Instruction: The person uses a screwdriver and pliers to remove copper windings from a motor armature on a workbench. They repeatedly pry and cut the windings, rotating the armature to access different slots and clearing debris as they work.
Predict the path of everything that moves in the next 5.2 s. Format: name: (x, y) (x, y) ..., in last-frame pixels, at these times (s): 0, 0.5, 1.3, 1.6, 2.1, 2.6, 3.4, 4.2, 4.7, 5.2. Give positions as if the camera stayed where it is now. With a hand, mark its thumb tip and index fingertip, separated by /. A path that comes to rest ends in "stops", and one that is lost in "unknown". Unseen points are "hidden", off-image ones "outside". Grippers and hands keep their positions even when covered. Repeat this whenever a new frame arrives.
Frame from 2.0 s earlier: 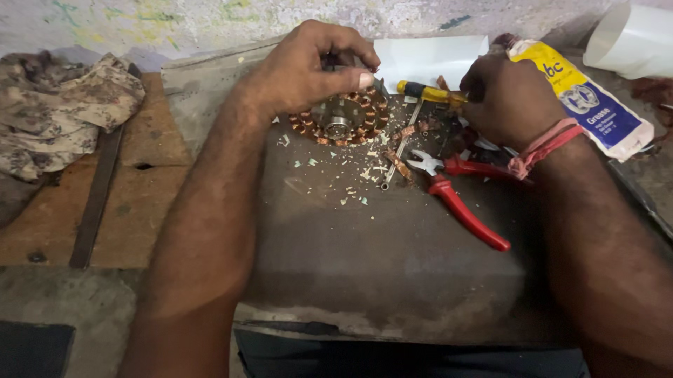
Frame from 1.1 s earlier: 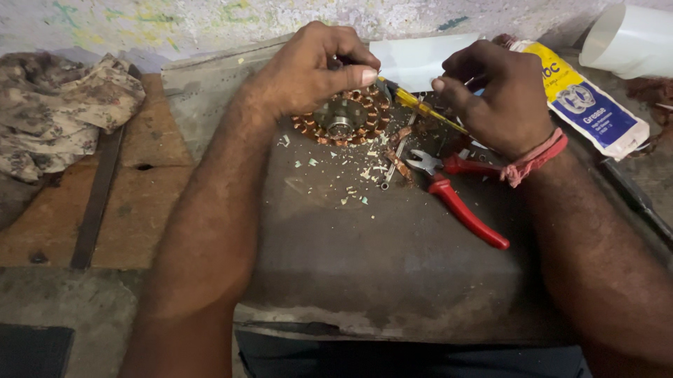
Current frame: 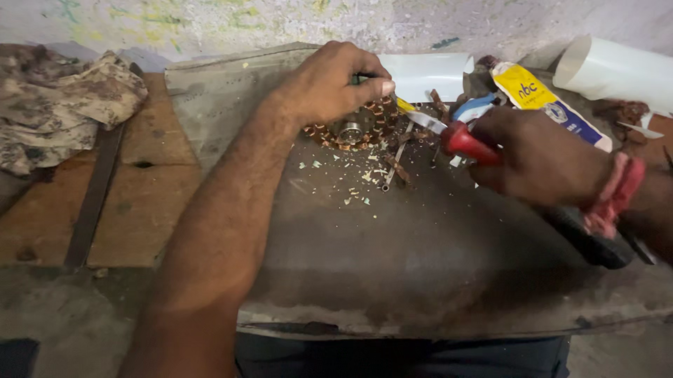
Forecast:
red-handled pliers: (459, 139) (452, 115) (432, 116) (434, 128) (449, 118) (442, 128) (448, 121) (441, 138) (439, 129) (436, 117)
left hand: (390, 90)/(384, 86) (397, 96)/(387, 90) (398, 93)/(387, 92) (399, 94)/(386, 91) (401, 107)/(397, 98) (397, 111)/(392, 100) (402, 110)/(397, 103) (400, 114)/(391, 110) (399, 111)/(391, 106) (393, 98)/(387, 100)
right hand: (464, 177)/(454, 147) (463, 148)/(469, 134) (455, 153)/(476, 138) (456, 157)/(456, 131) (472, 138)/(455, 101) (460, 156)/(462, 145) (471, 141)/(465, 109) (449, 162)/(448, 145) (444, 154)/(461, 152) (463, 144)/(455, 98)

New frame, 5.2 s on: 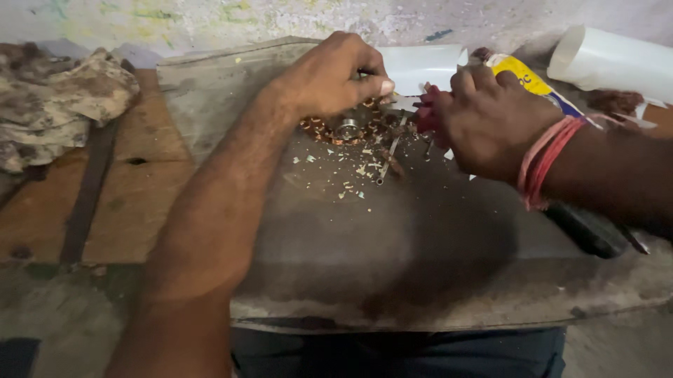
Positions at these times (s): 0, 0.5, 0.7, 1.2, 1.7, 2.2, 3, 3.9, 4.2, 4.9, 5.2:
round motor armature with copper windings: (347, 113) (345, 115) (345, 117) (344, 115) (335, 107) (340, 110) (333, 109) (336, 106) stops
yellow-handled screwdriver: (402, 105) (402, 105) (402, 105) (402, 105) (402, 105) (402, 105) (402, 105) (402, 105) (408, 112) (546, 10) (477, 25)
red-handled pliers: (428, 109) (430, 116) (434, 116) (421, 128) (431, 123) (433, 191) stops
left hand: (385, 91)/(379, 93) (389, 94)/(381, 100) (393, 97)/(380, 97) (392, 93)/(381, 89) (375, 65)/(377, 61) (375, 57)/(345, 82) (363, 67)/(350, 73) (366, 57)/(355, 63) (365, 62)/(347, 72) (364, 60)/(343, 76) (362, 57)/(343, 74)
right hand: (455, 136)/(447, 90) (432, 138)/(439, 145) (430, 148)/(442, 143) (454, 146)/(454, 104) (431, 156)/(441, 136) (410, 156)/(422, 127) (364, 105)/(380, 105) (449, 91)/(462, 83) (461, 144)/(461, 131) (471, 79)/(460, 81) (401, 67)/(400, 68)

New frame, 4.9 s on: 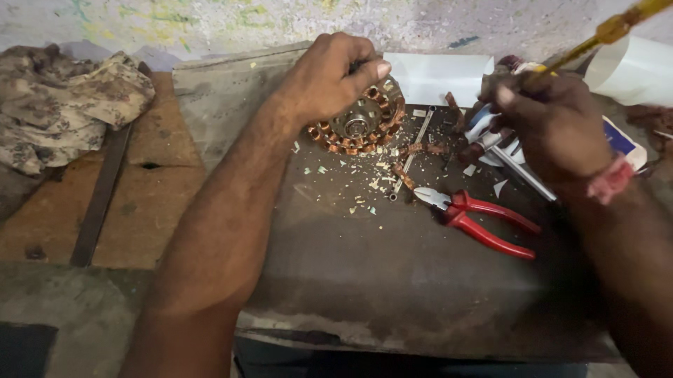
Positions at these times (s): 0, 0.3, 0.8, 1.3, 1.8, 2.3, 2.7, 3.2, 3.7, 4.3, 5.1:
yellow-handled screwdriver: (612, 29) (525, 47) (480, 86) (467, 98) (472, 106) (477, 98) (492, 90) (469, 113) (505, 85) (452, 140) (440, 137)
left hand: (387, 69)/(364, 84) (385, 65)/(363, 82) (385, 64)/(373, 72) (391, 71)/(373, 87) (389, 71)/(369, 82) (385, 69)/(368, 80) (382, 64)/(372, 71) (380, 66)/(369, 74) (377, 63)/(365, 76) (382, 71)/(371, 75) (383, 70)/(374, 82)
right hand: (503, 90)/(490, 92) (425, 77)/(424, 77) (420, 96)/(422, 89) (411, 95)/(417, 93) (414, 94)/(421, 92) (408, 91)/(416, 97) (414, 84)/(428, 91) (399, 91)/(418, 103) (410, 81)/(421, 89) (393, 108)/(400, 105) (400, 104)/(406, 102)

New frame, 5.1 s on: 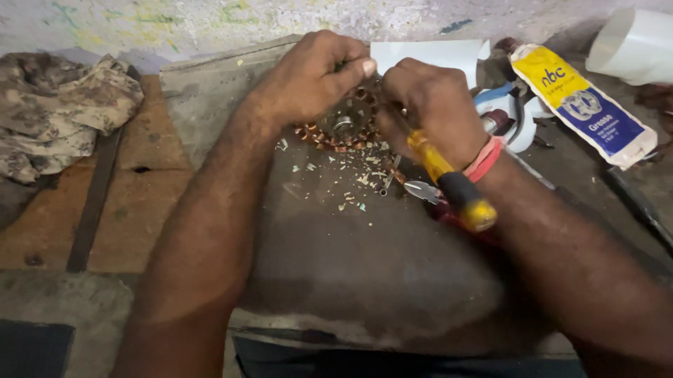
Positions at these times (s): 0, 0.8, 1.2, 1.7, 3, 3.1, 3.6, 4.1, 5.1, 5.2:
round motor armature with copper windings: (341, 114) (341, 111) (334, 110) (334, 113) (339, 116) (342, 115) (341, 114) (340, 113) (357, 106) (362, 103)
yellow-handled screwdriver: (419, 141) (443, 130) (478, 126) (439, 137) (483, 78) (446, 122) (484, 102) (464, 71) (445, 92) (445, 92)
left hand: (373, 66)/(365, 79) (368, 58)/(355, 76) (350, 56)/(354, 60) (359, 60)/(351, 69) (371, 69)/(363, 81) (371, 68)/(365, 80) (371, 65)/(366, 70) (364, 62)/(357, 68) (365, 92)/(363, 74) (369, 93)/(366, 73)
right hand: (390, 101)/(397, 99) (372, 99)/(383, 104) (393, 98)/(398, 97) (379, 97)/(390, 98) (399, 74)/(408, 89) (387, 84)/(403, 97) (399, 89)/(407, 93) (421, 72)/(424, 88) (461, 74)/(478, 60) (458, 66)/(472, 54)

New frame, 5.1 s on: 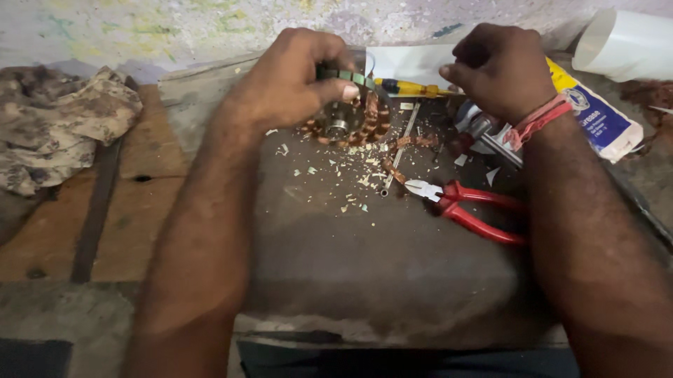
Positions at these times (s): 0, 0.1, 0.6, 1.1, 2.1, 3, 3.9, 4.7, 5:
round motor armature with copper windings: (346, 107) (351, 104) (355, 103) (354, 98) (355, 111) (366, 112) (363, 109) (346, 83) (345, 83)
red-handled pliers: (449, 200) (449, 200) (449, 200) (449, 200) (452, 199) (458, 111) (445, 123) (446, 130) (432, 113)
left hand: (353, 93)/(351, 75) (357, 94)/(353, 74) (357, 110)/(369, 76) (357, 101)/(367, 70) (372, 125)/(367, 92) (386, 121)/(376, 93) (383, 122)/(372, 102) (371, 95)/(371, 78) (376, 96)/(376, 71)
right hand: (449, 71)/(464, 56) (444, 63)/(458, 52) (398, 120)/(401, 99) (395, 104)/(389, 90) (464, 239)/(461, 191) (465, 152)/(462, 114) (444, 159)/(458, 152) (451, 161)/(479, 167) (442, 145)/(460, 150)

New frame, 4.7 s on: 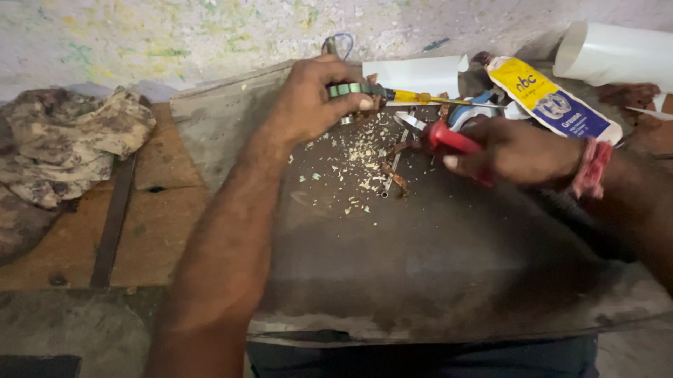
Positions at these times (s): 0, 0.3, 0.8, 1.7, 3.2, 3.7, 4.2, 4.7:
round motor armature with copper windings: (346, 94) (345, 95) (348, 97) (343, 123) (356, 135) (350, 126) (344, 119) (340, 118)
red-handled pliers: (439, 135) (426, 120) (427, 118) (421, 122) (433, 133) (426, 133) (419, 128) (468, 135)
left hand: (370, 105)/(368, 90) (375, 106)/(373, 84) (376, 108)/(371, 99) (378, 76)/(352, 82) (394, 112)/(377, 106) (389, 90)/(371, 88) (378, 74)/(359, 81) (363, 73)/(342, 91)
right hand: (445, 163)/(470, 168) (435, 149)/(452, 154) (440, 143)/(438, 141) (428, 156)/(451, 161) (457, 156)/(452, 168) (440, 164)/(457, 157) (445, 154)/(439, 123) (514, 142)/(508, 106)

